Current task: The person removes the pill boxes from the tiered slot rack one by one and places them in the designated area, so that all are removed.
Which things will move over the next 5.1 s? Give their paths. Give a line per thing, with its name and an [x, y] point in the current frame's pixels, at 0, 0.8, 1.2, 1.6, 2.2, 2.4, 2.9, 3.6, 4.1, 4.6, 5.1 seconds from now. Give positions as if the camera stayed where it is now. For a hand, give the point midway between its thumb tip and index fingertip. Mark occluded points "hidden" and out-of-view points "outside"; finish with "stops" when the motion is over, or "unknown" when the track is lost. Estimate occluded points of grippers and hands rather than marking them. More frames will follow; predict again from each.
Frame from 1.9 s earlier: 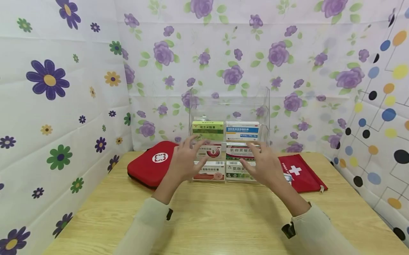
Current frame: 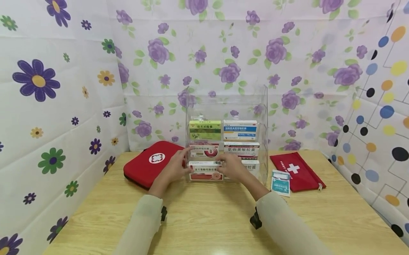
white and red pill box: [206, 171] [206, 168] [206, 164] [207, 161] [211, 159] [213, 162] [213, 172] [209, 187] stops
right hand: [212, 164] [213, 162] [213, 159] [216, 156] [221, 155] [223, 158] [225, 165] [219, 179] [218, 182] [218, 180] [218, 186]

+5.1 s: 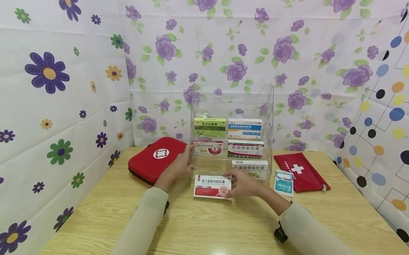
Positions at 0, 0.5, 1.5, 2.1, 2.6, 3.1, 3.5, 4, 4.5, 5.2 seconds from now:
right hand: [221, 184] [220, 186] [220, 187] [220, 189] [222, 187] [231, 184] [234, 183] [235, 182] [244, 179] [257, 161]

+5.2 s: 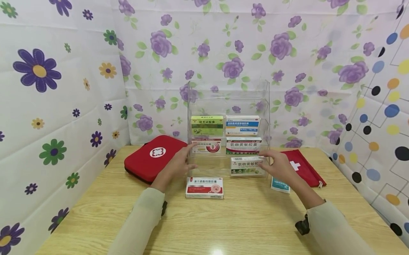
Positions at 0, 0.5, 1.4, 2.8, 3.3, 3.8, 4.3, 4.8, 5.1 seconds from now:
white and green pill box: [248, 166] [248, 166] [246, 166] [243, 161] [244, 169] [246, 176] [247, 183] stops
right hand: [254, 159] [251, 161] [252, 161] [251, 157] [253, 164] [255, 171] [256, 175] [254, 177] [252, 181]

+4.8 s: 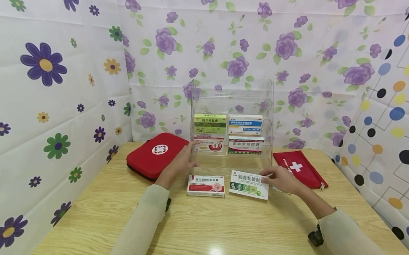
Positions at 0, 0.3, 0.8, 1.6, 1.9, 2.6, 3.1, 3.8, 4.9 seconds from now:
right hand: [256, 176] [254, 181] [253, 187] [254, 189] [254, 188] [254, 187] [254, 187] [253, 186] [255, 165]

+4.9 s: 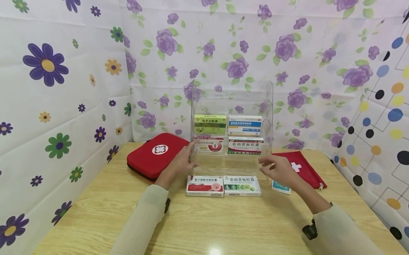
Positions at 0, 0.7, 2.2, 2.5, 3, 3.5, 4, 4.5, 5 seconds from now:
white pill box with magenta and green bands: [245, 146] [245, 146] [244, 146] [244, 147] [244, 146] [244, 139] [246, 139] [244, 142] [239, 154]
right hand: [255, 165] [256, 145] [250, 143] [250, 143] [250, 142] [252, 138] [256, 137] [256, 142] [251, 151]

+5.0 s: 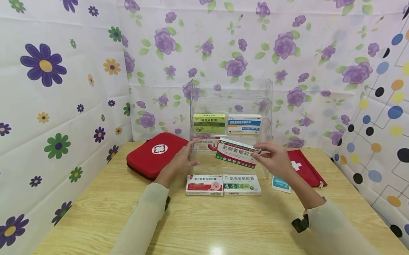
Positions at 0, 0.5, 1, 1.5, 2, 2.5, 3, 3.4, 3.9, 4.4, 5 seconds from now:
white pill box with magenta and green bands: [238, 153] [230, 167] [222, 184] [215, 195] [212, 203] [211, 204] [210, 205] [209, 206] [207, 205] stops
right hand: [250, 150] [242, 163] [232, 177] [226, 186] [222, 192] [221, 195] [219, 204] stops

